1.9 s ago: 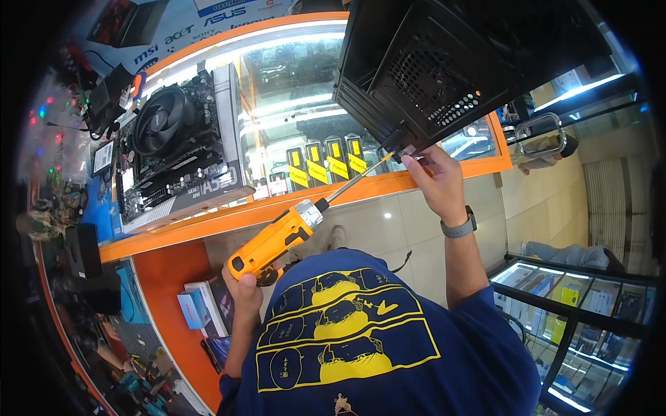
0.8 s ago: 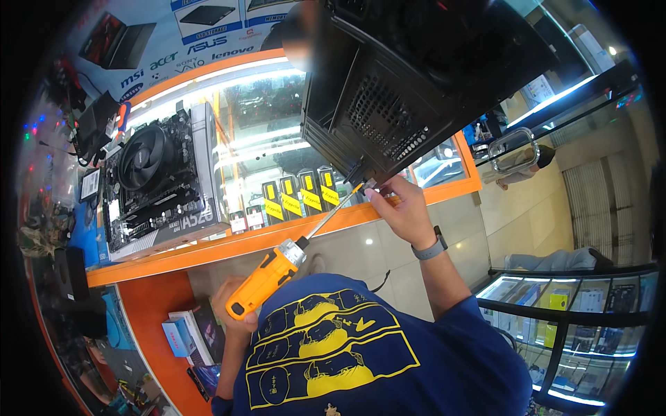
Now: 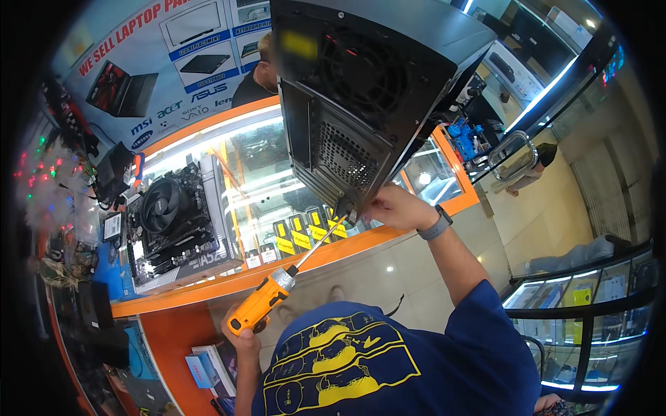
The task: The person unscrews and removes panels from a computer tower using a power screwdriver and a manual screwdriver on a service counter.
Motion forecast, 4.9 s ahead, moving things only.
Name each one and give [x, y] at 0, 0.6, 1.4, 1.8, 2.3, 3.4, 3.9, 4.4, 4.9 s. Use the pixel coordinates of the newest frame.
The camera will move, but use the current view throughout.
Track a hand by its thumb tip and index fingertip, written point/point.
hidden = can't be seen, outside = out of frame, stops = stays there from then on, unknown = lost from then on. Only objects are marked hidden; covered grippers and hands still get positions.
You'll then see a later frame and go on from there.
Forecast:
yellow power screwdriver: [262, 300] [264, 301] [268, 301] [266, 300] [267, 301] [269, 298] [256, 306] [247, 312] [251, 310]
left hand: [243, 331]/[253, 308] [246, 331]/[253, 305] [249, 331]/[256, 311] [247, 331]/[254, 310] [249, 331]/[258, 312] [254, 328]/[259, 305] [239, 339]/[248, 313] [238, 346]/[239, 321] [255, 332]/[240, 318]
right hand: [366, 209]/[358, 206] [366, 206]/[361, 201] [370, 205]/[353, 199] [368, 205]/[352, 198] [374, 202]/[367, 197] [352, 206]/[346, 202] [328, 202]/[326, 197] [320, 197]/[316, 197] [320, 192]/[316, 192]

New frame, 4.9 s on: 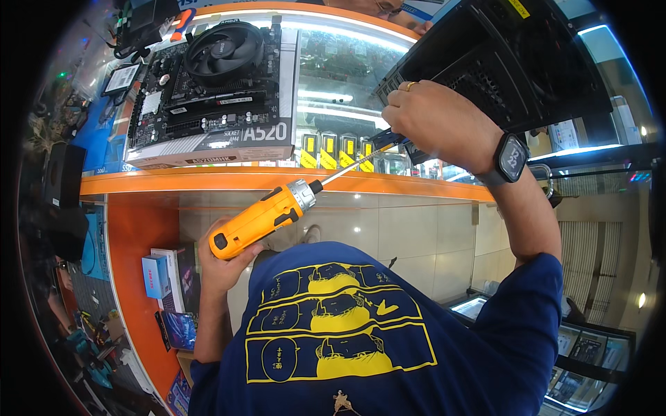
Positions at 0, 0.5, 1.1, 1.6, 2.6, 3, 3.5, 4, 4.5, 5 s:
yellow power screwdriver: [262, 218] [264, 218] [267, 219] [272, 218] [295, 208] [296, 207] [298, 205] stops
black computer tower case: [492, 68] [492, 68] [492, 68] [492, 68] [492, 68] [492, 68] [492, 68] [492, 68] [495, 87] [492, 84]
left hand: [258, 247]/[244, 226] [258, 245]/[244, 224] [260, 246]/[248, 225] [264, 245]/[251, 225] [288, 240]/[274, 215] [292, 238]/[278, 213] [294, 233]/[280, 210] stops
right hand: [409, 119]/[403, 117] [409, 123]/[404, 119] [411, 127]/[405, 124] [413, 130]/[408, 128] [423, 129]/[424, 130] [424, 129]/[426, 131] [428, 133]/[428, 133] [497, 181]/[498, 179] [433, 147]/[441, 145] [433, 146]/[440, 146]

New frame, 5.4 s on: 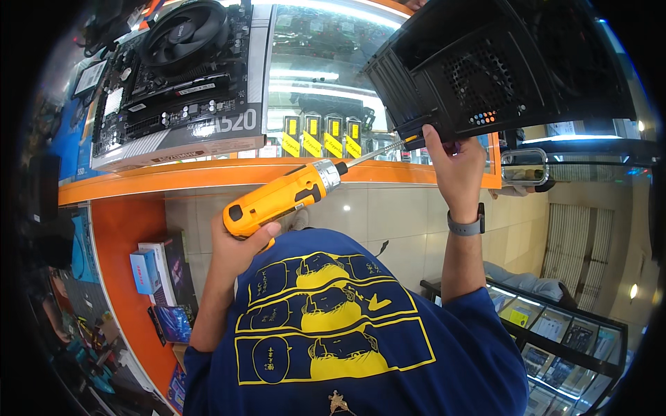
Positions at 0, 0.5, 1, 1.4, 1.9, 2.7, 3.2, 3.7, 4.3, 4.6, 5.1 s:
yellow power screwdriver: [280, 198] [228, 224] [214, 288] [198, 286] [163, 291] [145, 292] [185, 266] [321, 107] [329, 86] stops
black computer tower case: [495, 67] [476, 49] [473, 31] stops
small clear plastic bag of screws: hidden hidden hidden hidden hidden hidden hidden [452, 148] [437, 150] [401, 159] [358, 138]
left hand: [272, 224]/[266, 204] [225, 271]/[216, 223] [206, 326]/[205, 277] [199, 318]/[192, 285] [168, 319]/[166, 288] [146, 322]/[144, 286] [174, 356]/[178, 269] [332, 151]/[285, 120] [421, 155]/[396, 123] [400, 149]/[388, 136] [357, 123]/[346, 128]
right hand: [428, 131]/[436, 130] [416, 95]/[423, 96] [341, 107]/[310, 88] [344, 93]/[326, 81] [98, 150]/[98, 152] [296, 57]/[299, 34] [395, 78]/[385, 75] [459, 163]/[460, 142] [451, 145]/[446, 145] [409, 157]/[406, 151] [367, 144]/[369, 144]

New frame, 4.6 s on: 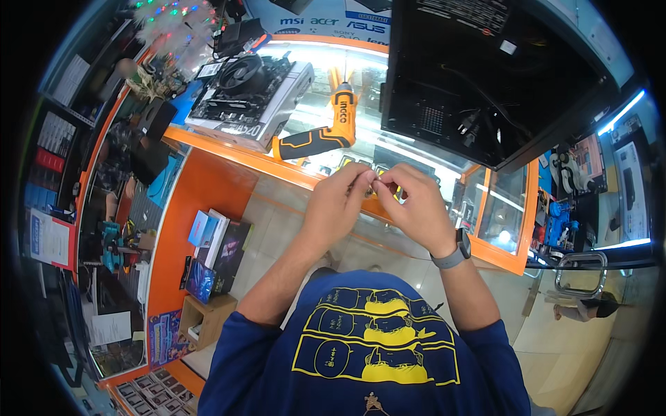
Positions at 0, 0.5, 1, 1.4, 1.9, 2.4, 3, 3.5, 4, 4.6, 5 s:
orange and blue manual screwdriver: [260, 43] [260, 43] [260, 43] [260, 43] [260, 43] [260, 43] [260, 43] [260, 43] [256, 43] [284, 39] [257, 23]
small clear plastic bag of screws: [374, 187] [354, 167] [357, 166] [351, 163] [347, 159] [341, 143] [184, 64] hidden hidden hidden hidden
left hand: [369, 176]/[370, 166] [355, 154]/[350, 159] [358, 153]/[349, 154] [351, 153]/[341, 153] [345, 155]/[333, 154] [331, 150]/[328, 144] [184, 64]/[184, 62] [193, 104]/[190, 98] [239, 60]/[244, 58] [272, 52]/[274, 48] [245, 28]/[242, 31]
right hand: [380, 186]/[382, 183] [359, 173]/[362, 175] [368, 198]/[367, 194] [363, 193]/[365, 190] [356, 185]/[358, 182] [353, 187]/[359, 182] [365, 186]/[371, 179] [273, 147]/[284, 140] [205, 129]/[223, 128] [203, 156]/[215, 153] [185, 150]/[200, 145]

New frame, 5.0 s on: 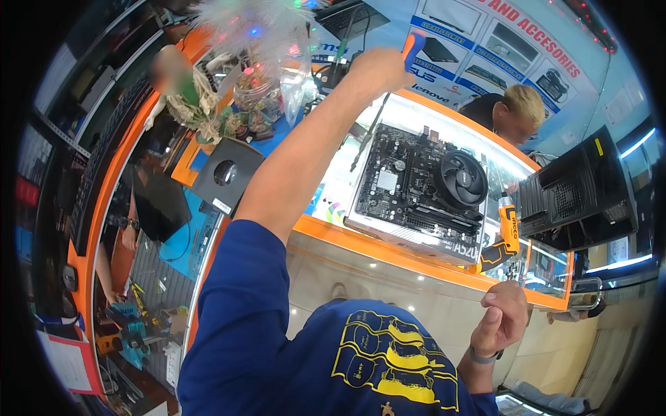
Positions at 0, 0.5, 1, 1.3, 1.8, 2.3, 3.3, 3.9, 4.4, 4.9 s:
orange and blue manual screwdriver: [401, 71] [492, 286] [547, 320] [550, 337] [551, 329] [540, 333] [538, 325] [574, 268] [583, 267] [583, 269]
left hand: [407, 81]/[390, 78] [460, 264]/[459, 258] [489, 294]/[499, 287] [500, 265]/[505, 261] [519, 261]/[517, 257] [566, 288]/[569, 282] [598, 242]/[593, 236] unknown
right hand: [490, 309]/[490, 297] [549, 281]/[480, 261] [548, 340]/[539, 312] [550, 354]/[544, 332] [553, 345]/[548, 328] [542, 348]/[547, 333] [527, 341]/[544, 331] [570, 297]/[575, 288] [586, 271]/[591, 268] [587, 269]/[591, 268]

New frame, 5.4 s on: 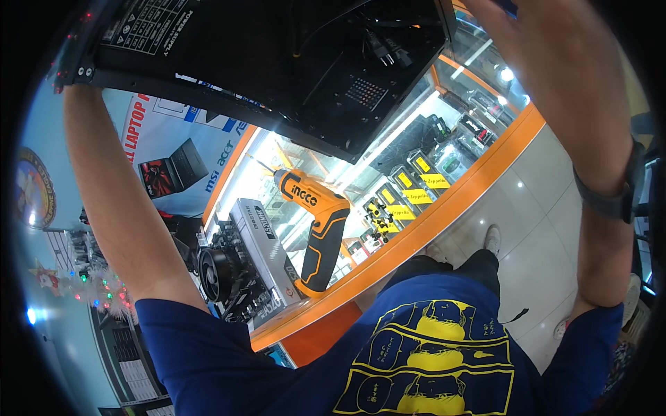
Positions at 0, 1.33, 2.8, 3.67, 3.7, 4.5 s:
orange and blue manual screwdriver: [505, 6] hidden hidden hidden hidden [591, 178]

